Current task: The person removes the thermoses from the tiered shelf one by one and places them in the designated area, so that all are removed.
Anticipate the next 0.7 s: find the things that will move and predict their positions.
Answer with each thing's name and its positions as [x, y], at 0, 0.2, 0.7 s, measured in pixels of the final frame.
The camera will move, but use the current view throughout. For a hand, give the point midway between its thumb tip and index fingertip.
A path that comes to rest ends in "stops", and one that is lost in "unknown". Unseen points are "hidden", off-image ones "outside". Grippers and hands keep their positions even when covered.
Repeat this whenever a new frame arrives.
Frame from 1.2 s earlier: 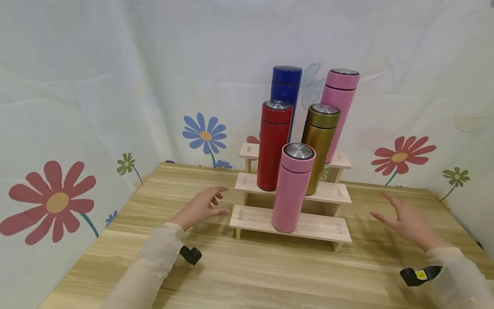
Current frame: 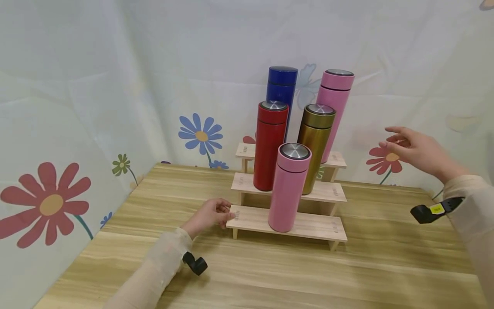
right hand: [374, 137] [373, 124] [368, 98]

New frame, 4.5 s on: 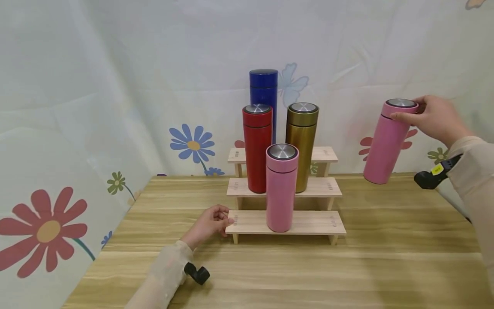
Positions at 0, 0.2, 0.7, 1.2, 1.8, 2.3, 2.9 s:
pink thermos: [388, 142] [389, 148] [388, 166] [390, 173] stops
right hand: [391, 113] [390, 122] [391, 139] [394, 147] [396, 148] [401, 134] [398, 93]

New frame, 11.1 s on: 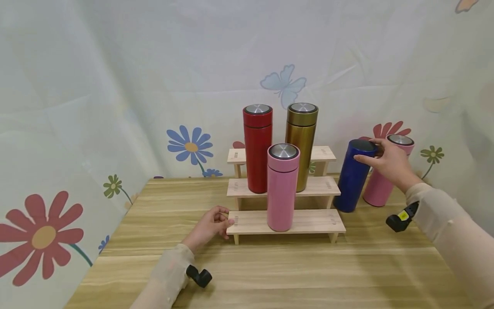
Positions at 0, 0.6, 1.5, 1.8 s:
right hand: [353, 149] [355, 146] [350, 113] [341, 107]

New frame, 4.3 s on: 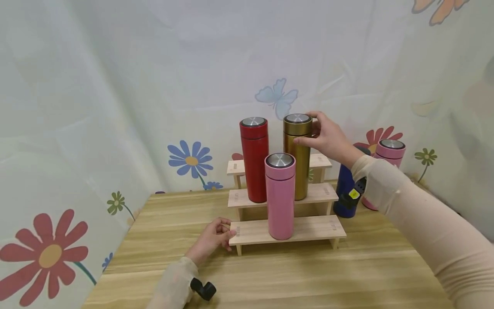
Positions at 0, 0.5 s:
right hand: [294, 128] [303, 124]

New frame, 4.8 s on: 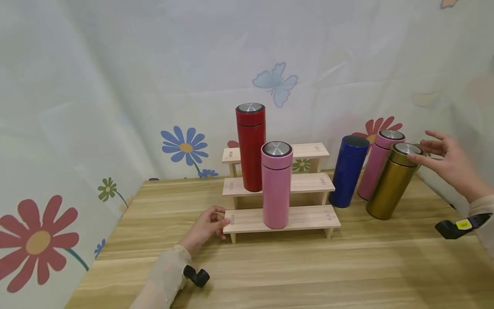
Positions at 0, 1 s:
right hand: [406, 141] [377, 90]

